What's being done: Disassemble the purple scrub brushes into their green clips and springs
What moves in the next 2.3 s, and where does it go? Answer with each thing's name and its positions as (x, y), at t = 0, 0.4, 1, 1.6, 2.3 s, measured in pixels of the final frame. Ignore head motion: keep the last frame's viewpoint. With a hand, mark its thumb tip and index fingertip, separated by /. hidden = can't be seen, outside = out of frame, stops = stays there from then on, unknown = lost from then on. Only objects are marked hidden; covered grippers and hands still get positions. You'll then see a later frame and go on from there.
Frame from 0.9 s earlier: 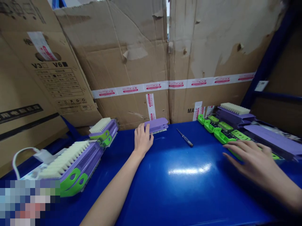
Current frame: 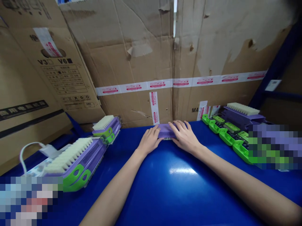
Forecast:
purple scrub brush body: (165, 131) (164, 134) (167, 140) stops
left hand: (162, 138)/(161, 130) (163, 137)/(156, 125) (162, 133)/(156, 125) (158, 128)/(156, 130) (157, 130)/(156, 131)
right hand: (172, 136)/(168, 124) (169, 137)/(168, 123) (169, 130)/(171, 126) (165, 146)/(165, 129) (165, 147)/(166, 132)

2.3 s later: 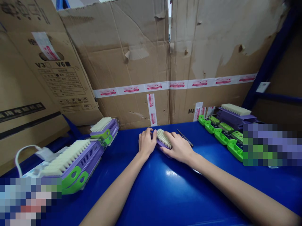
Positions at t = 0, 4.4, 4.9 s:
purple scrub brush body: (163, 140) (277, 132) (277, 132)
left hand: (155, 131)/(154, 132) (148, 141)/(150, 141) unknown
right hand: (162, 147)/(163, 133) (171, 138)/(171, 134) (179, 136)/(179, 133)

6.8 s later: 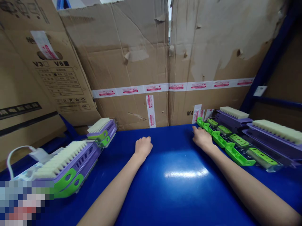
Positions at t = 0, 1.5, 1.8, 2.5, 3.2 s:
purple scrub brush with green clip: (101, 129) (101, 129) (101, 129) (104, 126) (125, 123)
left hand: (146, 143)/(149, 143) (147, 143)/(149, 143) (146, 139)/(146, 137) (114, 121)/(99, 117) (135, 122)/(125, 115)
right hand: (196, 136)/(193, 129) (173, 142)/(172, 135) unknown

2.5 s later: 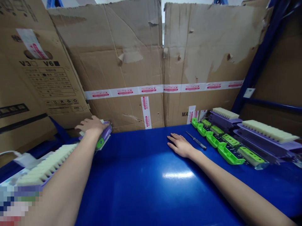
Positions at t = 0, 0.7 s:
purple scrub brush with green clip: (98, 128) (120, 125)
left hand: (109, 123)/(93, 119) (130, 124)/(119, 117)

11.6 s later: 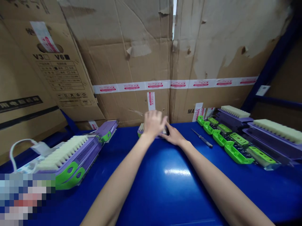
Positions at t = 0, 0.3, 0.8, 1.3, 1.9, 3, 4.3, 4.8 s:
clear plastic end cap: hidden (164, 129) (165, 129) (167, 127) (168, 126) (171, 127) stops
left hand: (168, 119)/(164, 119) (141, 123)/(141, 122) (142, 123)/(142, 124) (155, 130)/(148, 123) (151, 132)/(153, 120) (152, 132)/(149, 120) (152, 131)/(146, 120) (154, 132)/(146, 121)
right hand: (159, 135)/(164, 119) (160, 134)/(164, 119) (161, 133)/(166, 118) (163, 132)/(168, 118) (171, 132)/(165, 118) (168, 132)/(173, 119) (170, 130)/(172, 129) (172, 129)/(173, 129)

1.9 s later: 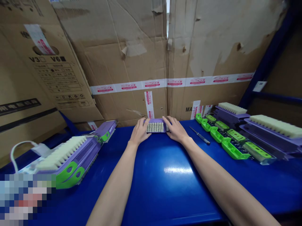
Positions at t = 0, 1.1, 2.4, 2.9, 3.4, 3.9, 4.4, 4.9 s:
left hand: (150, 131)/(151, 119) (150, 131)/(147, 119) (150, 130)/(144, 119) (152, 131)/(144, 120) (156, 131)/(150, 120) stops
right hand: (169, 130)/(163, 116) (166, 131)/(171, 118) (168, 128)/(170, 127) (170, 127)/(171, 127) (181, 121)/(180, 121) (186, 129)/(186, 126) (187, 128)/(188, 125) (184, 116)/(184, 111)

